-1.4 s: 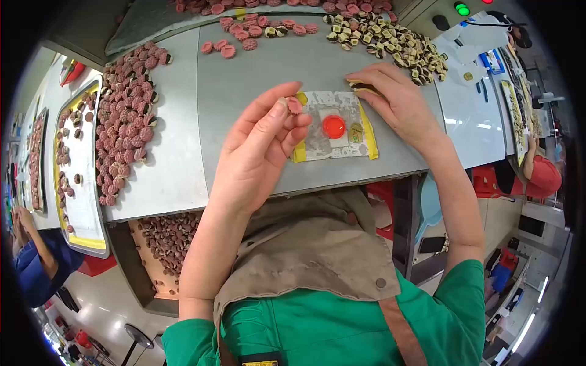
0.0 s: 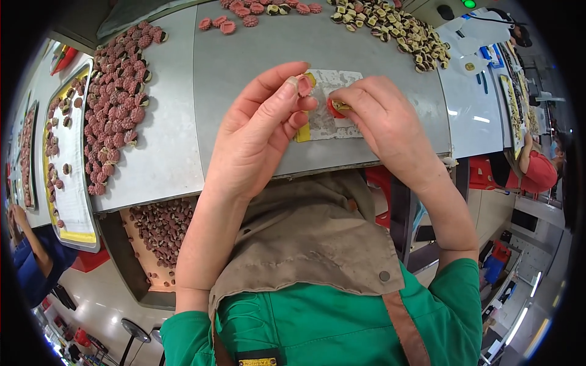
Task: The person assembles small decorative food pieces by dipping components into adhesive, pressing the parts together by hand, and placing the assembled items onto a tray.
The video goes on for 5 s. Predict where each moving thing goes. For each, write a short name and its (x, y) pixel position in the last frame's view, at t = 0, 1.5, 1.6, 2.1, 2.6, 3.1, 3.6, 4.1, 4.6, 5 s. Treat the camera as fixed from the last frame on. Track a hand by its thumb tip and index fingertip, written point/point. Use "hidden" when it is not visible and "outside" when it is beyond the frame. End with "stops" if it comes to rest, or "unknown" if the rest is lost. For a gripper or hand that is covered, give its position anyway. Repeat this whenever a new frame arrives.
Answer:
pink textured cap: (303, 86) (292, 129) (286, 131) hidden hidden hidden hidden hidden hidden hidden
cream and brown piece: (337, 106) (301, 133) (293, 135) hidden hidden hidden hidden hidden hidden hidden
pink textured cap: (227, 27) (227, 27) (227, 27) (227, 27) (232, 72) (273, 126) (256, 133) (249, 131) (263, 137) (275, 142)
cream and brown piece: hidden hidden hidden (326, 24) (337, 76) (338, 84) (303, 126) (305, 122) (294, 127) (300, 137)
left hand: (281, 87)/(299, 65) (299, 140)/(284, 97) (297, 140)/(279, 104) (55, 168)/(47, 163) (239, 74)/(242, 55) (291, 124)/(284, 103) (255, 121)/(274, 100) (249, 118)/(264, 99) (271, 121)/(288, 118) (289, 137)/(286, 117)
right hand: (354, 114)/(343, 97) (298, 134)/(293, 119) (295, 138)/(287, 121) (345, 36)/(346, 23) (350, 84)/(341, 67) (347, 92)/(346, 79) (321, 130)/(308, 119) (322, 127)/(313, 116) (310, 134)/(304, 117) (304, 148)/(305, 120)

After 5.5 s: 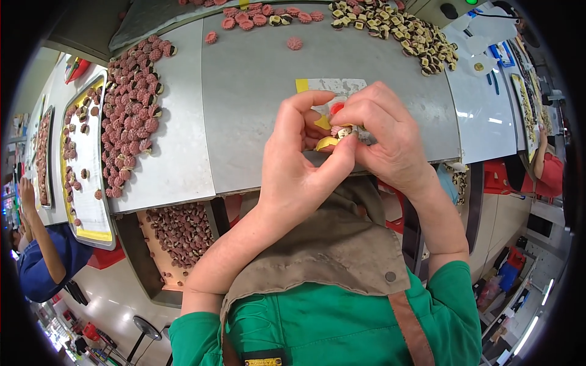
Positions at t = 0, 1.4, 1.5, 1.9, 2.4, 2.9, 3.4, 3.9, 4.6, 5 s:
pink textured cap: hidden hidden hidden (275, 94) (321, 98) (303, 101) (319, 110) (318, 120) hidden hidden
cream and brown piece: hidden hidden hidden (370, 64) (351, 102) (346, 111) (329, 112) (329, 123) hidden hidden
left hand: (349, 141)/(326, 97) (264, 50)/(254, 35) (245, 60)/(238, 51) (291, 101)/(283, 81) (318, 97)/(319, 76) (282, 102)/(299, 78) (311, 122)/(313, 102) (322, 132)/(294, 80) (154, 127)/(155, 114) (78, 155)/(70, 150)
right hand: (339, 137)/(340, 119) (392, 77)/(382, 60) (382, 72)/(372, 50) (378, 73)/(373, 57) (361, 109)/(358, 95) (358, 116)/(352, 103) (334, 131)/(334, 98) (314, 134)/(317, 108) (367, 107)/(368, 91) (356, 31)/(354, 18)

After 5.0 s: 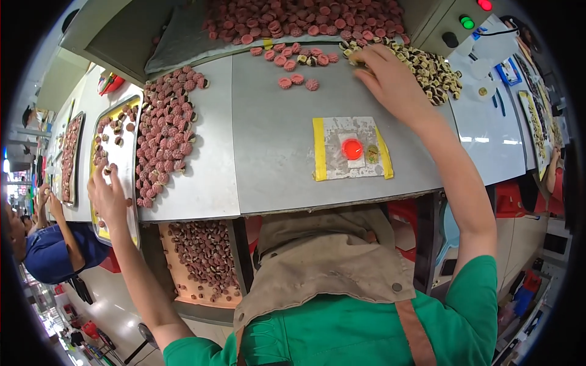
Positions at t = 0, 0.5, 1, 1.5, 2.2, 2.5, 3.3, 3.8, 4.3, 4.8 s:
pink textured cap: (298, 79) (283, 90) (279, 144) (273, 149) (278, 154) (283, 156) (305, 162) (317, 165) (317, 167) hidden
cream and brown piece: hidden hidden (382, 99) (387, 102) (342, 153) (347, 150) (329, 160) (335, 165) (336, 164) hidden
left hand: (119, 168)/(111, 163) (285, 97)/(285, 85) (277, 136)/(294, 117) (273, 140)/(296, 119) (280, 146)/(297, 120) (290, 148)/(303, 130) (317, 161)/(317, 137) (338, 169)/(320, 130) (339, 169)/(322, 132) (234, 159)/(228, 137)
right hand: (365, 72)/(362, 59) (314, 74)/(310, 62) (391, 98)/(384, 91) (392, 107)/(392, 95) (358, 156)/(343, 144) (361, 155)/(349, 144) (331, 169)/(332, 148) (333, 166)/(330, 154) (328, 167)/(333, 151) (344, 159)/(344, 131)

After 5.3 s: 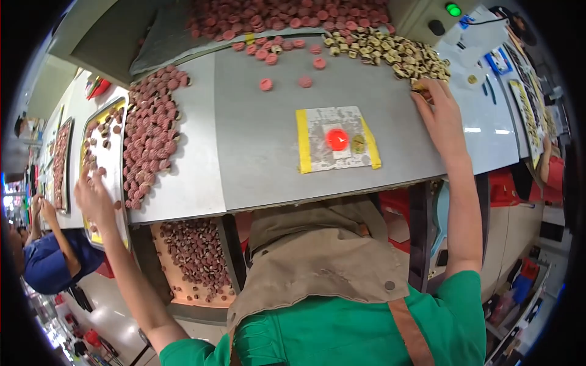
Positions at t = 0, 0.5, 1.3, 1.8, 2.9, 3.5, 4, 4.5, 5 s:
pink textured cap: (266, 84) (259, 93) (286, 135) (282, 133) (308, 139) (313, 144) (316, 147) hidden hidden
cream and brown piece: hidden (367, 114) (361, 105) (331, 139) (329, 136) (320, 152) (322, 150) hidden hidden
left hand: (95, 172)/(89, 167) (268, 100)/(266, 87) (275, 139)/(287, 120) (264, 136)/(280, 116) (294, 140)/(305, 129) (310, 149)/(297, 120) (325, 157)/(308, 124) (194, 146)/(192, 130) (145, 130)/(137, 119)
right hand: (416, 96)/(419, 84) (377, 128)/(371, 107) (374, 107)/(369, 95) (344, 146)/(341, 132) (335, 143)/(330, 127) (314, 160)/(315, 133) (324, 151)/(321, 140) (349, 145)/(350, 121) (374, 66)/(374, 56)

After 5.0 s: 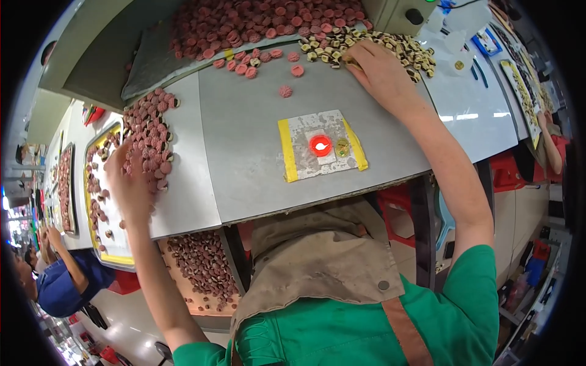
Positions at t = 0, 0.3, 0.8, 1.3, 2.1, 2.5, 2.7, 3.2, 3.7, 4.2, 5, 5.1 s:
pink textured cap: (285, 91) (282, 109) (276, 144) (286, 147) (285, 150) (296, 147) (292, 148) (300, 156) hidden hidden hidden hidden
cream and brown piece: hidden (345, 99) (363, 101) (311, 147) (314, 145) (293, 151) (289, 156) (298, 161) hidden hidden hidden hidden
left hand: (139, 154)/(130, 144) (284, 97)/(282, 86) (253, 149)/(270, 130) (261, 157)/(276, 135) (257, 158)/(272, 140) (275, 161)/(281, 146) (276, 165)/(277, 146) (302, 170)/(279, 136) (232, 165)/(234, 147) (102, 196)/(101, 193) (133, 181)/(125, 179) (142, 172)/(134, 171)
right hand: (351, 66)/(349, 55) (354, 104)/(351, 91) (371, 106)/(371, 95) (326, 153)/(316, 142) (324, 155)/(320, 142) (301, 161)/(298, 146) (295, 168)/(295, 146) (302, 164)/(293, 150) (308, 167)/(292, 139) (330, 135)/(321, 113) (393, 75)/(388, 70) (401, 68)/(395, 64)

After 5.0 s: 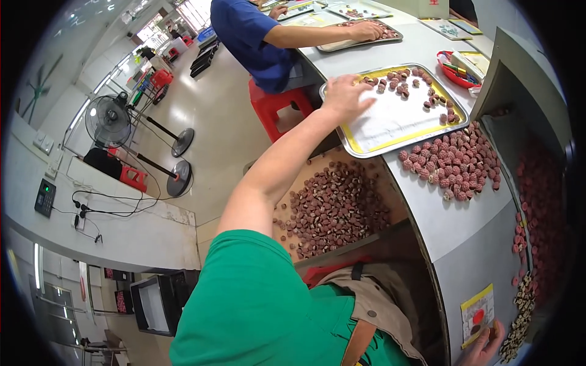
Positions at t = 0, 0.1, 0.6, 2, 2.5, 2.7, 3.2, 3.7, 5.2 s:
translucent glue bottle: hidden hidden hidden hidden hidden hidden (482, 356) (431, 283) hidden
left hand: (367, 101)/(365, 91) (377, 108)/(375, 100) (375, 93)/(379, 87) (375, 56)/(377, 55) (485, 185)/(494, 187) (491, 201)/(498, 204) (490, 195)/(495, 194) (486, 199)/(492, 197) (482, 219)/(491, 218)
right hand: (486, 329)/(491, 323) (492, 334)/(496, 328) (454, 348)/(463, 341) (438, 341)/(446, 337) outside unknown

